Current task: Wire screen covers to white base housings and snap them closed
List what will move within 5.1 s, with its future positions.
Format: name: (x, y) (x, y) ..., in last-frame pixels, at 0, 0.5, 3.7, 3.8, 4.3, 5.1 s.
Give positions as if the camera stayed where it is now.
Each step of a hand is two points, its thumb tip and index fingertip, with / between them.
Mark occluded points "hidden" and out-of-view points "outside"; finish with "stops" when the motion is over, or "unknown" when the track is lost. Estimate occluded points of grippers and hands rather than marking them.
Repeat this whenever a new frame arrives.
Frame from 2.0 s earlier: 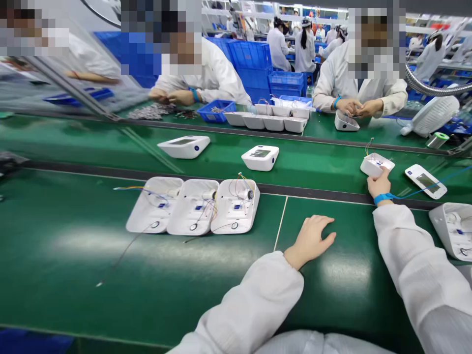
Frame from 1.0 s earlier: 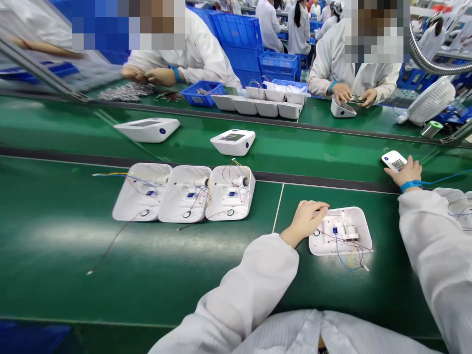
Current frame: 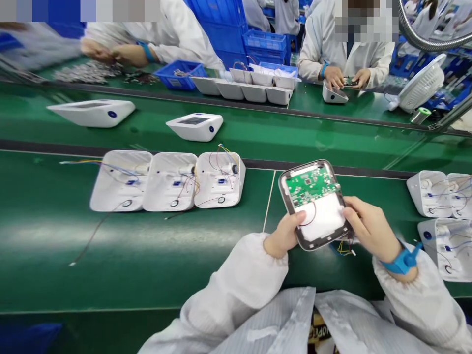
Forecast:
white screen cover with circuit board: (313, 204) (277, 197) (296, 205) stops
left hand: (307, 211)/(325, 199) (274, 198)/(304, 185) (311, 235)/(316, 206) (311, 236)/(318, 207) (308, 229)/(318, 209) (307, 228)/(318, 207)
right hand: (344, 206)/(338, 208) (357, 236)/(357, 242) (328, 201)/(329, 206) (325, 201)/(327, 204) (319, 208)/(320, 216) (317, 204)/(321, 201)

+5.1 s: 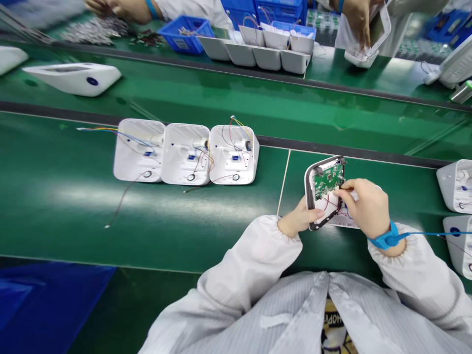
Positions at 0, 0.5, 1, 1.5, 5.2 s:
white base housing with wires: (347, 210) (347, 210) (347, 210) (361, 211) (359, 218)
white screen cover with circuit board: (325, 191) (328, 195) (343, 200) (353, 199) hidden
left hand: (327, 213)/(337, 192) (325, 213)/(338, 192) (296, 172)/(325, 173) (345, 251)/(341, 174) unknown
right hand: (337, 189)/(341, 186) (336, 197)/(339, 173) (355, 209)/(359, 213) (333, 226)/(331, 234) (341, 188)/(343, 194)

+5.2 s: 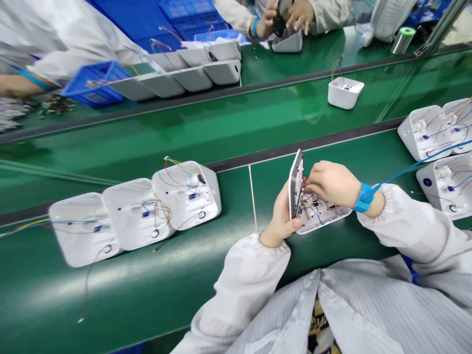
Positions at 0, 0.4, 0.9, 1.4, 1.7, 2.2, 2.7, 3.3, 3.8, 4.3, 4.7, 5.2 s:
white base housing with wires: (323, 210) (323, 210) (323, 210) (323, 210) (330, 207) (330, 204) (335, 205) (337, 205) (334, 202) (331, 199) (340, 197) (331, 228)
white screen cover with circuit board: hidden (303, 189) (303, 189) (314, 194) (324, 201) (327, 200) (328, 200) (318, 204) (316, 201) (302, 191) (309, 198) (314, 196)
right hand: (305, 185)/(311, 189) (313, 200)/(310, 203) (312, 203)/(314, 207) (318, 185)/(319, 188) (322, 186)/(321, 187) (337, 170)/(345, 189) (350, 188)/(332, 182) (323, 241)/(328, 173) (326, 238)/(331, 181) (325, 235)/(333, 178) (341, 232)/(335, 175) (319, 211)/(314, 207)

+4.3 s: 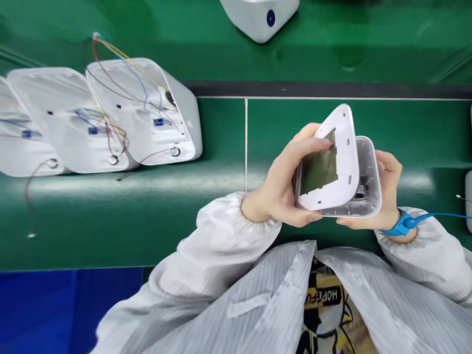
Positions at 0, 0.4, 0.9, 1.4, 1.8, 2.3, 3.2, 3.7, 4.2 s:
white base housing with wires: (358, 182) (368, 181) (342, 216) (342, 216) (347, 220) (342, 214) (342, 182) (327, 192) (343, 182)
white screen cover with circuit board: (327, 160) (331, 174) (343, 174) (339, 182) (345, 215) (341, 209) (340, 175) (325, 184) (342, 175)
left hand: (322, 227)/(334, 145) (323, 234)/(337, 148) (331, 236)/(344, 136) (331, 244)/(348, 145) (331, 247)/(366, 207) (327, 252)/(352, 189) (343, 220)/(329, 152) (334, 151)/(315, 104) (328, 143)/(316, 120)
right hand: (338, 227)/(372, 153) (358, 228)/(376, 148) (336, 193)/(328, 185) unknown

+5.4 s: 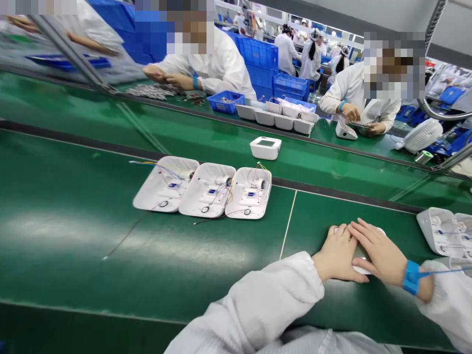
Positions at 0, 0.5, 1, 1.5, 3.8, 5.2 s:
white base housing with wires: (365, 258) (359, 250) (375, 258) (375, 261) hidden (350, 163)
white screen cover with circuit board: (365, 251) (360, 237) (380, 249) (381, 254) hidden (351, 158)
left hand: (371, 284)/(361, 234) (371, 289)/(361, 234) (367, 285)/(364, 233) (366, 282)/(363, 238) (339, 229)/(338, 215) (336, 227)/(339, 221)
right hand: (353, 259)/(348, 229) (349, 265)/(344, 228) (343, 234)/(341, 206) (341, 230)/(337, 207) unknown

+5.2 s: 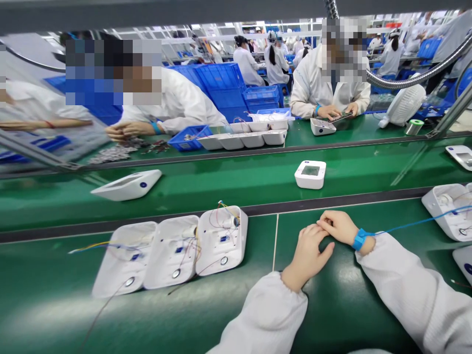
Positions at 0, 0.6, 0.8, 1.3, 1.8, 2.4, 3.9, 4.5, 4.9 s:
white base housing with wires: (465, 264) (465, 264) (465, 264) (465, 264) (412, 267) (361, 270) (356, 268) stops
white screen cover with circuit board: (460, 157) (460, 157) (460, 157) (460, 157) (460, 157) (460, 157) (378, 163) (256, 269) (262, 262)
left hand: (332, 244)/(334, 236) (331, 243)/(332, 236) (331, 242)/(331, 235) (331, 243)/(331, 240) (333, 244)/(332, 240) (333, 244)/(336, 241) (329, 232)/(330, 235) (285, 248)/(298, 218) (267, 236)/(304, 222)
right hand: (318, 222)/(322, 227) (317, 222)/(320, 226) (317, 221)/(320, 224) (348, 242)/(339, 239) unknown

